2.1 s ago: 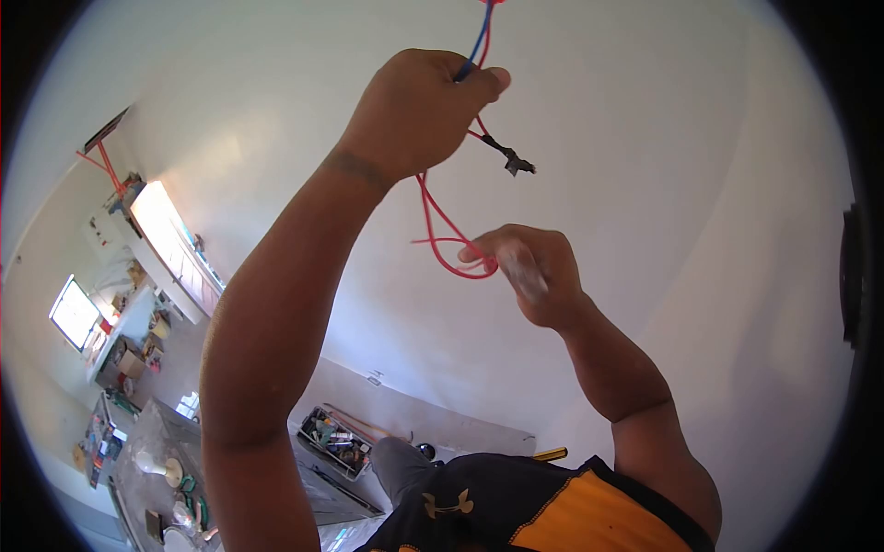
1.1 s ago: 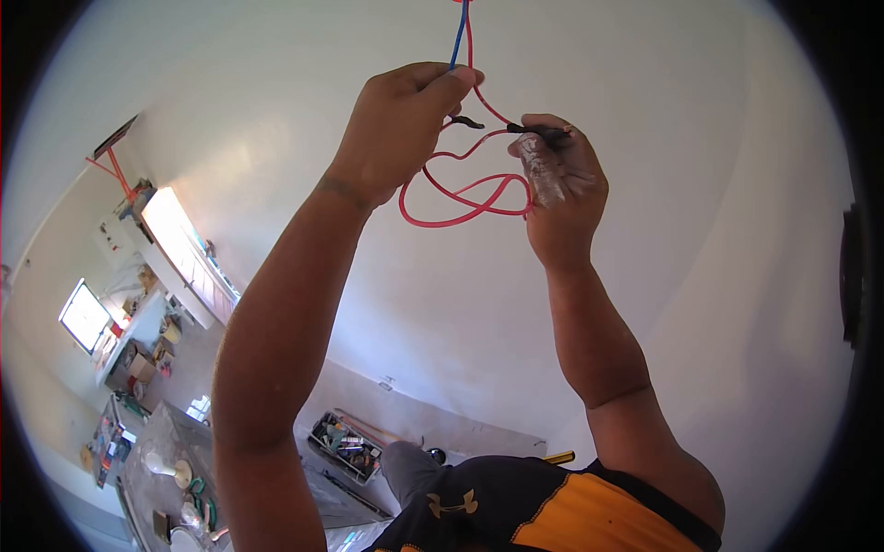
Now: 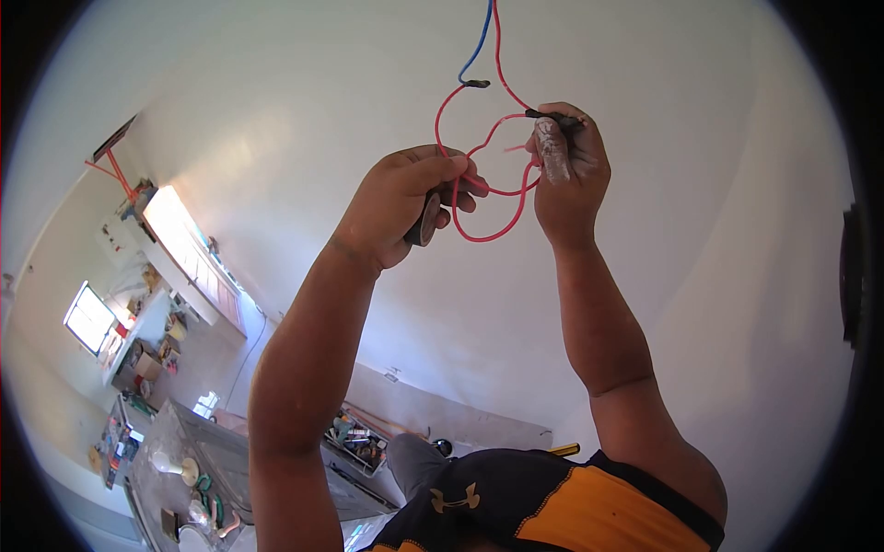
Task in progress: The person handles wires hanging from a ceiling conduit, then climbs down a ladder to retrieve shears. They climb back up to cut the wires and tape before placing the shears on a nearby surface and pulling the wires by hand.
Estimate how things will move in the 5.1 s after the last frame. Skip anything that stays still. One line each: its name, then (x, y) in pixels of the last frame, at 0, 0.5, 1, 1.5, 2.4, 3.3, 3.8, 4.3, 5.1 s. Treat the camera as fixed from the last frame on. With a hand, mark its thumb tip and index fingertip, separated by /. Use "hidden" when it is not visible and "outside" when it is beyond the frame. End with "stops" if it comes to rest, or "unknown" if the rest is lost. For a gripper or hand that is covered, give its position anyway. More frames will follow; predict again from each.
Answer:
red and blue wires with black taped splices: (486, 141) (492, 136) (499, 135) (477, 144) (468, 146) stops
left hand: (455, 158)/(469, 169) (455, 164)/(449, 191) (467, 186)/(446, 201) (447, 186)/(427, 208) (420, 185)/(404, 194) stops
right hand: (545, 122)/(538, 111) (547, 110)/(543, 102) (552, 102)/(551, 71) (575, 99)/(563, 89) (507, 106)/(510, 109) unknown

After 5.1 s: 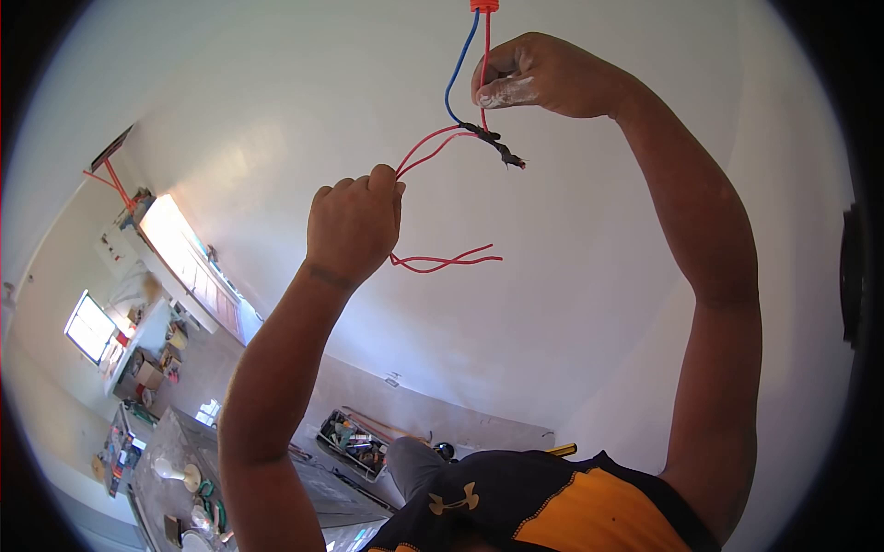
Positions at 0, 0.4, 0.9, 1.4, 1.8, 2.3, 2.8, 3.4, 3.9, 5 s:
red and blue wires with black taped splices: (442, 145) (441, 145) (444, 148) (441, 154) (440, 154) (438, 157) (444, 159) (440, 160) (439, 163) (414, 186)
left hand: (395, 187)/(379, 197) (394, 188)/(376, 204) (398, 186)/(382, 208) (399, 190)/(381, 215) (392, 191)/(375, 215) (389, 195)/(372, 222) (393, 196)/(375, 222) (389, 199)/(372, 224) (394, 203)/(375, 229) (377, 252)/(371, 259)
right hand: (481, 99)/(488, 103) (478, 96)/(483, 101) (483, 100)/(490, 103) (479, 105)/(483, 110) (483, 101)/(487, 106) (482, 108)/(487, 111) (484, 113)/(489, 115) (479, 114)/(485, 116) (474, 113)/(479, 117) (421, 138)/(423, 130)

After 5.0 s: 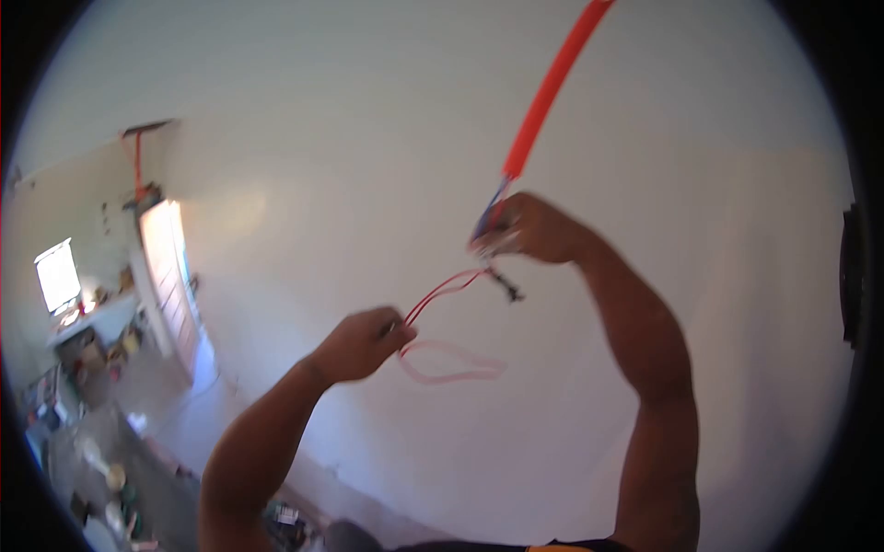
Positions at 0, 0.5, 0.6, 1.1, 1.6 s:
red and blue wires with black taped splices: (459, 287) (453, 321) (476, 295) (509, 311) hidden
left hand: (413, 331)/(400, 337) (307, 397)/(307, 394) (288, 394)/(290, 401) (171, 523)/(169, 525) (144, 524)/(135, 529)
right hand: (480, 252)/(478, 246) (468, 271)/(471, 275) (497, 244)/(494, 249) (533, 290)/(527, 293) (582, 306)/(559, 303)

